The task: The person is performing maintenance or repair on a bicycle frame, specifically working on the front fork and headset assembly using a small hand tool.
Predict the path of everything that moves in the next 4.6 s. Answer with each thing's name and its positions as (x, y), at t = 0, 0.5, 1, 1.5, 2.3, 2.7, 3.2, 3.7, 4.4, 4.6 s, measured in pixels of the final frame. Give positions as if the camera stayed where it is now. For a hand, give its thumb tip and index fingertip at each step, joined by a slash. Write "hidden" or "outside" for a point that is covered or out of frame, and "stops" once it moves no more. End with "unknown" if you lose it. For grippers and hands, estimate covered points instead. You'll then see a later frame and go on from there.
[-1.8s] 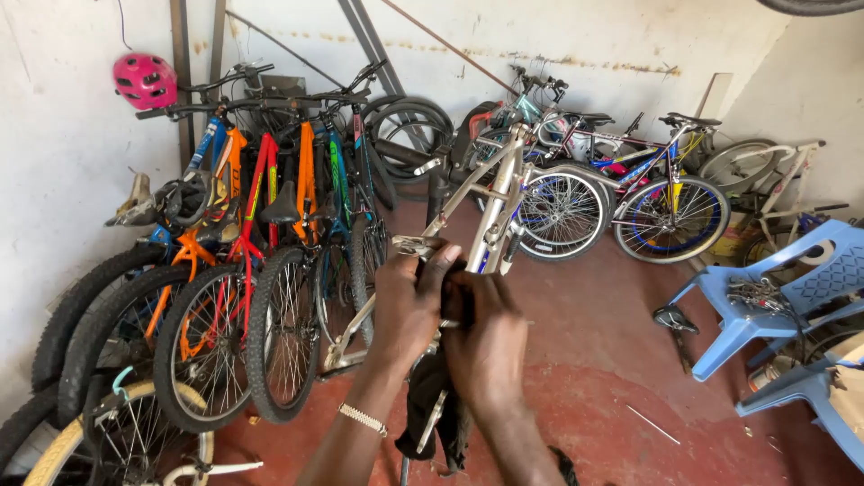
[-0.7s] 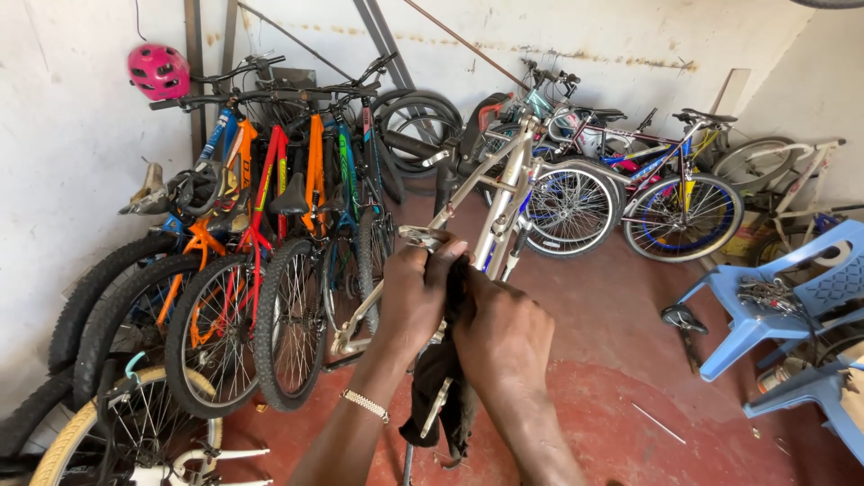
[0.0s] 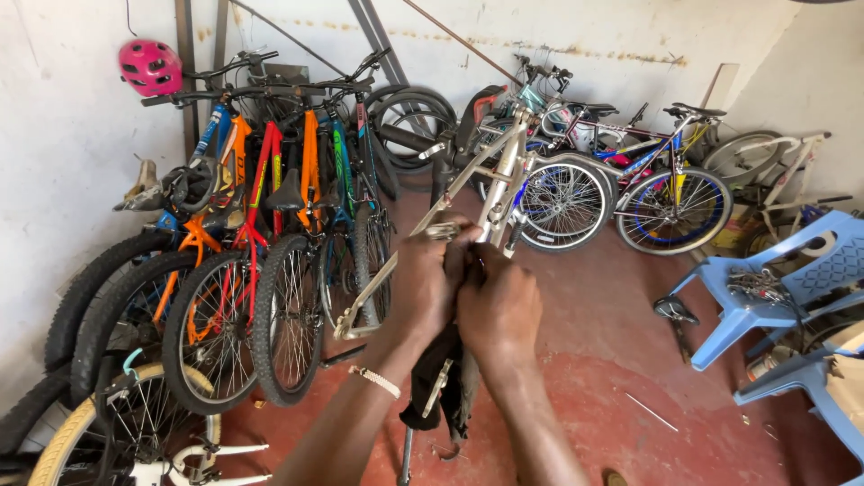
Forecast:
silver brake arm: (440, 232) (402, 217) (442, 220) (405, 254) (402, 227) (398, 229) (397, 231) (398, 225) (419, 222) (409, 224)
black cleaning cloth: (441, 364) (450, 339) (448, 346) (447, 320) (438, 361) (441, 355) (434, 365) (445, 343) (434, 374) (434, 374)
hex key: hidden hidden hidden hidden (473, 249) (488, 254) (474, 255) (495, 239) (492, 216) (482, 224)
left hand: (472, 239)/(480, 233) (448, 207)/(465, 231) (467, 233)/(458, 262) (428, 245)/(436, 259) (424, 213)/(451, 216) (429, 211)/(457, 211) (446, 220)/(465, 218) (438, 220)/(462, 223) (447, 226)/(461, 211) (429, 225)/(447, 217)
right hand: (471, 267)/(465, 258) (477, 251)/(461, 250) (480, 261)/(464, 258) (439, 243)/(431, 254) (453, 251)/(467, 232) (468, 261)/(474, 247) (454, 251)/(466, 246) (482, 242)/(484, 232) (459, 211)/(457, 194) (458, 228)/(460, 202)

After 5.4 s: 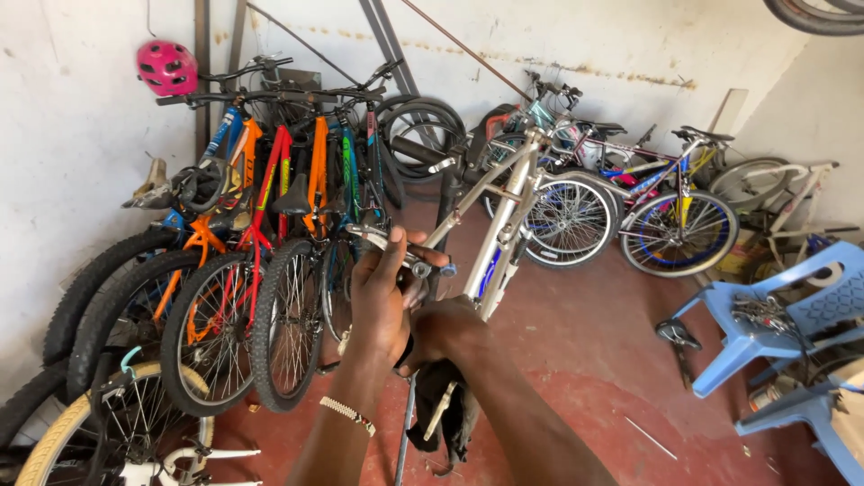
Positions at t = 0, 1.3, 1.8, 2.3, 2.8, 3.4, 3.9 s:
silver brake arm: (383, 243) (370, 242) (384, 235) (392, 235) (383, 229) (407, 235) (409, 224)
black cleaning cloth: (439, 398) (443, 322) (442, 346) (439, 362) (442, 357) (443, 384) (443, 383)
left hand: (391, 235)/(422, 241) (383, 234)/(412, 245) (401, 227)/(422, 243) (404, 235)/(429, 253) (402, 226)/(430, 244) (441, 234)/(469, 248) (435, 226)/(452, 241)
right hand: (406, 372)/(430, 349) (465, 274)/(466, 255) (441, 279)/(456, 257) (436, 284)/(440, 253) (468, 263)/(472, 255) (460, 259)/(483, 259) (448, 278)/(454, 259)

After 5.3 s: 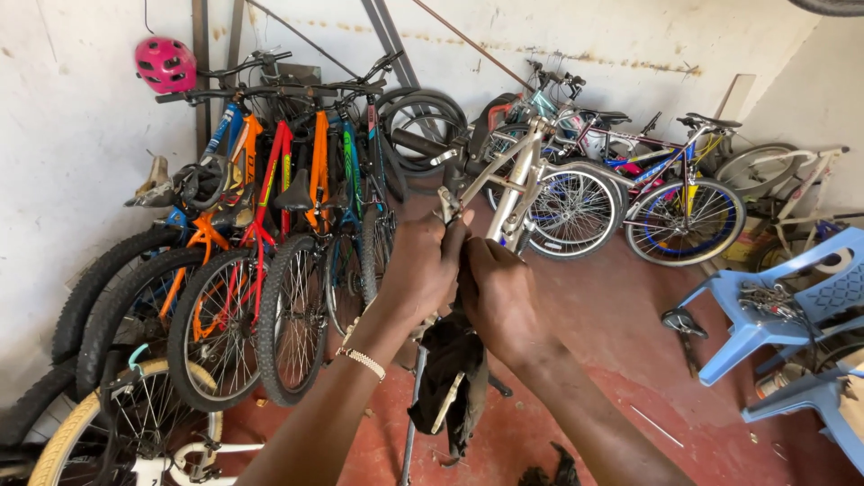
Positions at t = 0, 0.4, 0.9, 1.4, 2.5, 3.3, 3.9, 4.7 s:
silver brake arm: (448, 205) (430, 225) (428, 200) (438, 195) (421, 215) (417, 229) (431, 221) (441, 208)
black cleaning cloth: (450, 371) (449, 367) (447, 372) (447, 368) (459, 331) (444, 377) stops
hex key: hidden hidden hidden hidden hidden hidden (503, 245) (515, 216)
left hand: (469, 215)/(459, 252) (453, 218)/(467, 227) (453, 209)/(447, 241) (467, 202)/(458, 229) (454, 204)/(467, 229) (399, 206)/(425, 225) (449, 208)/(466, 222) (436, 195)/(448, 188)
right hand: (466, 269)/(461, 261) (464, 261)/(456, 265) (453, 255)/(449, 242) (448, 249)/(454, 240) (483, 246)/(468, 259) (473, 262)/(466, 252) (503, 239)/(495, 234) (506, 224)/(505, 218)

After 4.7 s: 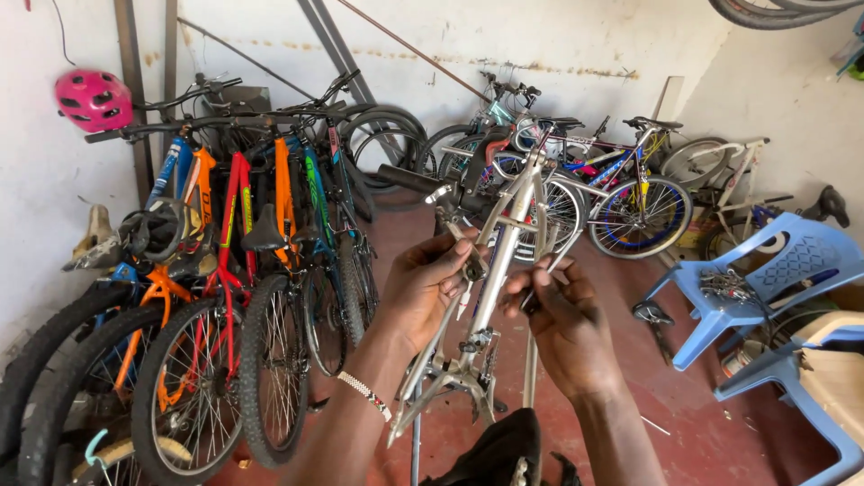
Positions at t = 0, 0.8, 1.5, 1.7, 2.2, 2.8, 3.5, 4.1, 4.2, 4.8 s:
silver brake arm: (467, 257) (478, 223) (489, 225) (496, 225) (493, 234) (494, 230) (497, 226) (497, 240) stops
hex key: (553, 263) (525, 272) (477, 337) (475, 338) (476, 336) (478, 335) (475, 335) (520, 305) (512, 301) (513, 302)
left hand: (464, 246)/(469, 232) (479, 221)/(479, 233) (481, 219)/(483, 233) (489, 222)/(489, 237) (495, 226)/(493, 239) (488, 233)/(479, 237) (486, 247)/(487, 256) (452, 237)/(457, 248) (444, 247)/(456, 229) (488, 226)/(486, 207)
right hand: (546, 272)/(542, 265) (511, 269)/(501, 269) (475, 353)/(469, 342) (473, 355)/(467, 343) (474, 352)/(468, 343) (474, 352)/(468, 340) (469, 350)/(466, 341) (508, 310)/(489, 317) (504, 313)/(488, 322) (503, 306)/(485, 314)

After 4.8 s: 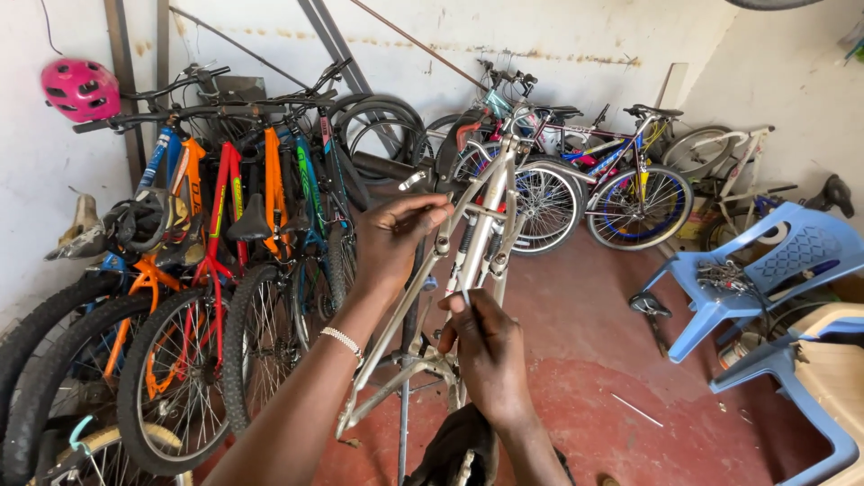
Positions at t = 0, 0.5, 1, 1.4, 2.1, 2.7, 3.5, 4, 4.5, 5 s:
hex key: (466, 297) (505, 270) (499, 237) (455, 221) (455, 217) (442, 218) (481, 180) (456, 183) (437, 184) (447, 179)
left hand: (444, 218)/(443, 198) (452, 239)/(449, 223) (454, 242)/(455, 229) (446, 238)/(426, 186) (447, 245)/(432, 197) (450, 239)/(440, 205) (461, 215)/(465, 212) (455, 216)/(459, 214) (445, 205)/(448, 198) (446, 208)/(443, 199)
right hand: (454, 301)/(438, 309) (504, 278)/(477, 288) (495, 246)/(476, 259) (448, 231)/(449, 225) (455, 227)/(447, 225) (443, 227)/(457, 230) (467, 200)/(461, 193) (455, 192)/(451, 182) (445, 198)/(439, 179) (438, 201)/(443, 186)

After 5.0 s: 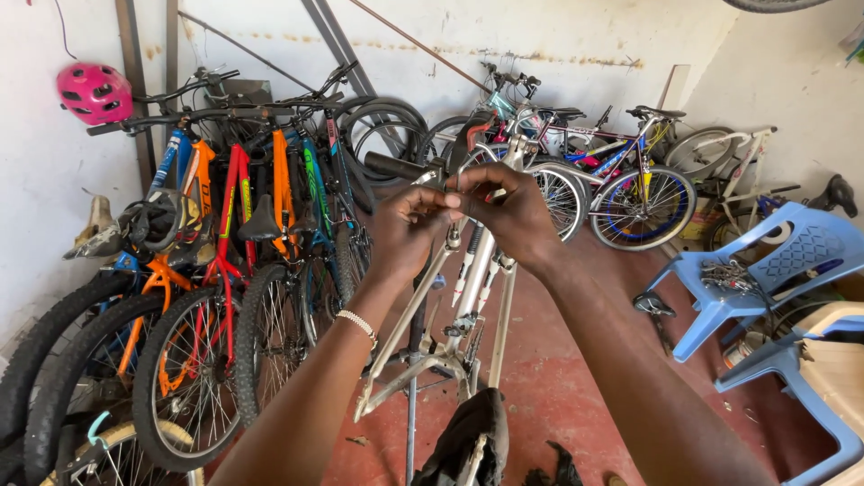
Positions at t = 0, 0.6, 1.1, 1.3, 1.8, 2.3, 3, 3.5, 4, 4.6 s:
left hand: (456, 207)/(453, 199) (454, 206)/(458, 199) (454, 210)/(449, 202) (453, 210)/(455, 200) (453, 204)/(459, 200) (453, 210)/(461, 200) (452, 206)/(458, 201) (453, 210)/(458, 208) (449, 210)/(451, 206) (468, 259)/(455, 239)
right hand: (449, 201)/(453, 186) (453, 202)/(454, 189) (449, 206)/(454, 193) (450, 198)/(446, 182) (450, 200)/(452, 194) (450, 199)/(446, 189) (452, 198)/(447, 186) (450, 203)/(449, 194) (440, 206)/(446, 193) (463, 209)/(451, 205)

